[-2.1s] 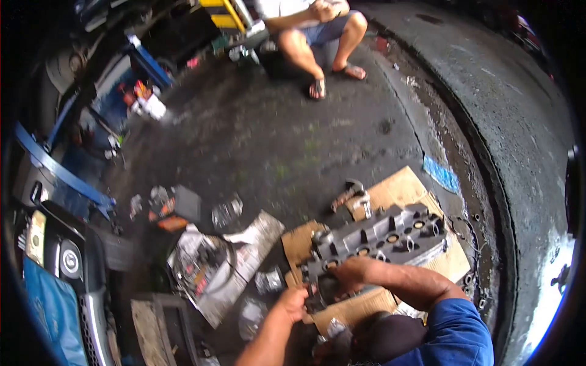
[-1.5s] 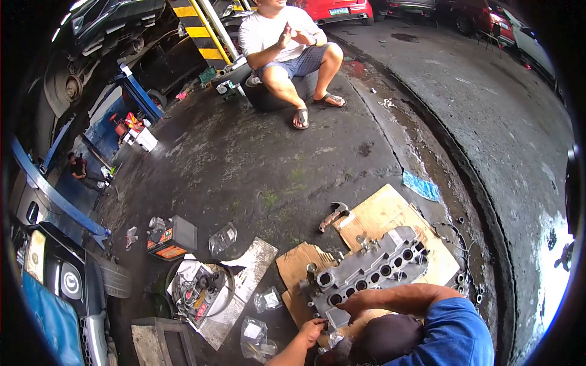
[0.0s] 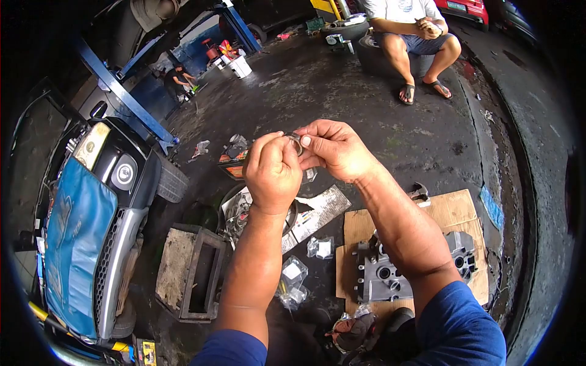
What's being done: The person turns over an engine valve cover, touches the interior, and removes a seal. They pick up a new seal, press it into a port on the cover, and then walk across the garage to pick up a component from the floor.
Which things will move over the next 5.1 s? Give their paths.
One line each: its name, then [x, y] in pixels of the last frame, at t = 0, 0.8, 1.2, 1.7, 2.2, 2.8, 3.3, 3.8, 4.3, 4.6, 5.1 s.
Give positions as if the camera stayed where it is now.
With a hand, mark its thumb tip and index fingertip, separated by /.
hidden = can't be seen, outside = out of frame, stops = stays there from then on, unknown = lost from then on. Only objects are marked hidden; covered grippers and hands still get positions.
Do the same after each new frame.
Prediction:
small ring seal: [294, 145] [299, 142] [305, 138] [309, 133] stops
left hand: [286, 142]/[285, 139] [289, 139]/[289, 133] [298, 138]/[296, 134] [301, 138]/[301, 133] [307, 135]/[302, 129] [312, 138]/[306, 133] [311, 137]/[307, 128] [306, 136]/[305, 127] [306, 137]/[305, 134] [306, 138]/[306, 135] [313, 142]/[314, 133]
right hand: [304, 138]/[296, 137] [306, 137]/[298, 135] [309, 139]/[302, 135] [314, 136]/[307, 134] [318, 133]/[311, 132] [318, 135]/[310, 131] [324, 126]/[312, 125] [318, 131]/[308, 128] [318, 136]/[308, 134] [318, 135]/[309, 132] [318, 128]/[312, 129]

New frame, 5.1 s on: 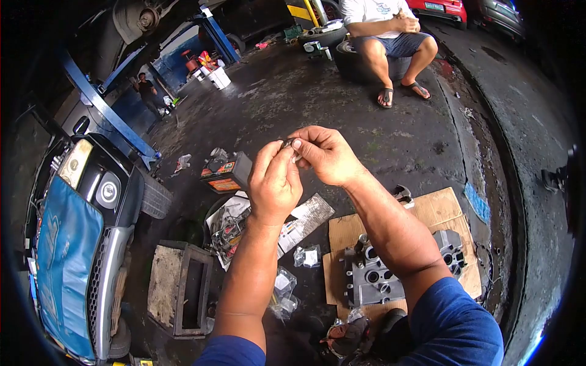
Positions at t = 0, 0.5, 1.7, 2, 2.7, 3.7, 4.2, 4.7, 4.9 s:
small ring seal: [289, 146] [299, 144] [282, 154] [279, 153] [277, 152] [281, 150] [288, 149] [284, 151] [278, 149]
left hand: [290, 156]/[291, 148] [295, 156]/[294, 145] [283, 152]/[281, 150] [278, 150]/[274, 148] [274, 155]/[272, 153] [286, 162]/[285, 158] [290, 162]/[284, 154] [276, 157]/[272, 146] [267, 156]/[262, 144]
right hand: [295, 142]/[289, 143] [302, 143]/[299, 143] [289, 149]/[282, 149] [286, 150]/[279, 151] [281, 154]/[278, 154] [289, 148]/[279, 148] [294, 143]/[287, 139] [295, 154]/[289, 148] [297, 154]/[291, 148]

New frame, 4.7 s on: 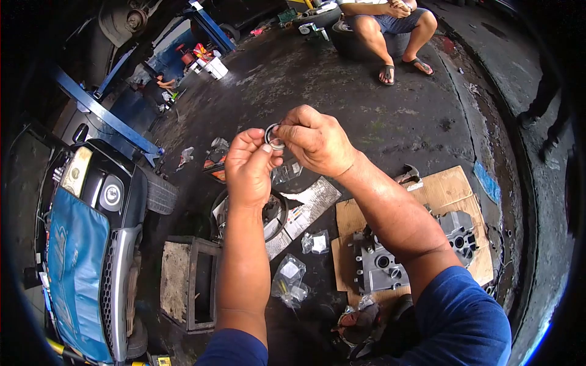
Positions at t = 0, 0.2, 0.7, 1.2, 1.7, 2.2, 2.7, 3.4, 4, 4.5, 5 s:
small ring seal: [276, 136] [269, 136] [268, 138] [264, 136] [260, 140] [270, 143] [270, 138] [260, 137] [256, 141] [258, 144] [248, 148]
left hand: [268, 144]/[262, 132] [257, 143]/[251, 131] [255, 147]/[249, 133] [248, 141]/[246, 129] [244, 144]/[243, 132] [258, 145]/[256, 134] [272, 151]/[264, 130] [270, 149]/[264, 132] [268, 147]/[262, 133] [260, 145]/[258, 132] [256, 148]/[244, 132]
right hand: [288, 139]/[280, 133] [290, 139]/[281, 133] [292, 144]/[283, 141] [290, 145]/[289, 144] [294, 151]/[290, 146] [305, 115]/[304, 114] [275, 145]/[280, 147] [274, 140]/[274, 142] [274, 142]/[275, 133] [270, 140]/[265, 131] [265, 145]/[256, 140]

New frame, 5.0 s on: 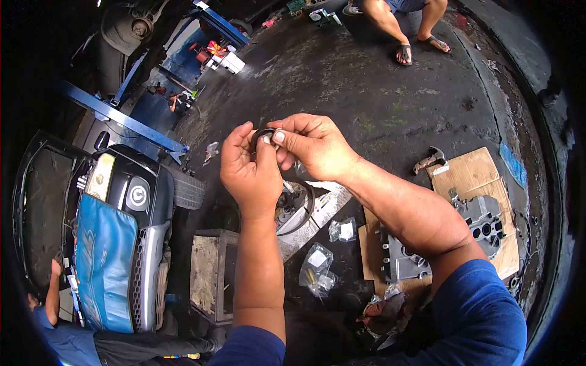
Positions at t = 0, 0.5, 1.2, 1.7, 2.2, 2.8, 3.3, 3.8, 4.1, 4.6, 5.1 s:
small ring seal: [266, 140] [269, 131] [264, 136] [304, 120] [398, 152] [387, 197] stops
dirty orange and gray rag: [384, 313] [384, 313] [384, 313] [384, 313] [384, 313] [384, 313] [384, 313] [395, 310] [395, 306] [379, 316] [407, 309]
left hand: [267, 140]/[252, 126] [262, 136]/[260, 127] [263, 132]/[262, 131] [300, 140]/[292, 135] [299, 155]/[297, 155] [312, 163]/[313, 165] [336, 185]/[323, 173] [377, 317]/[374, 317] [363, 289]/[372, 283] [326, 299]/[352, 298] [308, 323]/[316, 319]
right hand: [276, 136]/[267, 132] [279, 127]/[269, 123] [275, 134]/[266, 130] [318, 119]/[317, 127] [399, 155]/[403, 155] [397, 139]/[403, 142] [340, 180]/[331, 191] [385, 280]/[386, 285] [359, 297]/[359, 293] [338, 303]/[340, 306] [351, 293]/[364, 296]

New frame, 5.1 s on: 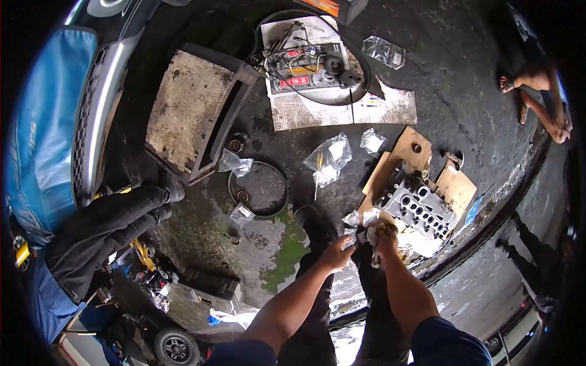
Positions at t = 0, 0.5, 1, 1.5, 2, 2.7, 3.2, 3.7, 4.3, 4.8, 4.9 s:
dirty orange and gray rag: [383, 240] [356, 231] [356, 231] hidden hidden hidden hidden hidden hidden hidden hidden
small metal component: hidden hidden hidden hidden [302, 37] [215, 33] [115, 320] outside outside outside outside
left hand: [354, 248]/[350, 238] [279, 245]/[273, 239] [252, 226]/[246, 221] [228, 55]/[214, 47] [241, 50]/[224, 43] [216, 40]/[217, 37] [119, 320]/[119, 313] outside outside outside outside
right hand: [380, 227]/[381, 229] [323, 199]/[330, 197] [299, 127]/[309, 122] [293, 47]/[297, 47] [297, 37]/[300, 39] [218, 35]/[217, 34] [119, 324]/[116, 320] outside outside outside outside

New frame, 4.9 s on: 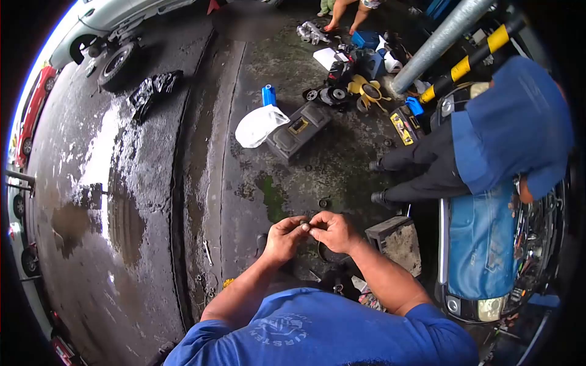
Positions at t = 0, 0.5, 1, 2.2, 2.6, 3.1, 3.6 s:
small metal component: [305, 224] [207, 169] hidden hidden hidden hidden hidden
left hand: [306, 227]/[306, 222] [204, 169]/[209, 166] [165, 127]/[165, 128] [155, 113]/[155, 115] [183, 43]/[184, 44] [223, 7]/[221, 8] outside
right hand: [311, 228]/[311, 226] [206, 165]/[209, 166] [213, 98]/[213, 99] [262, 57]/[263, 60] [279, 27]/[283, 32] [294, 20]/[295, 23] [328, 10]/[329, 13]

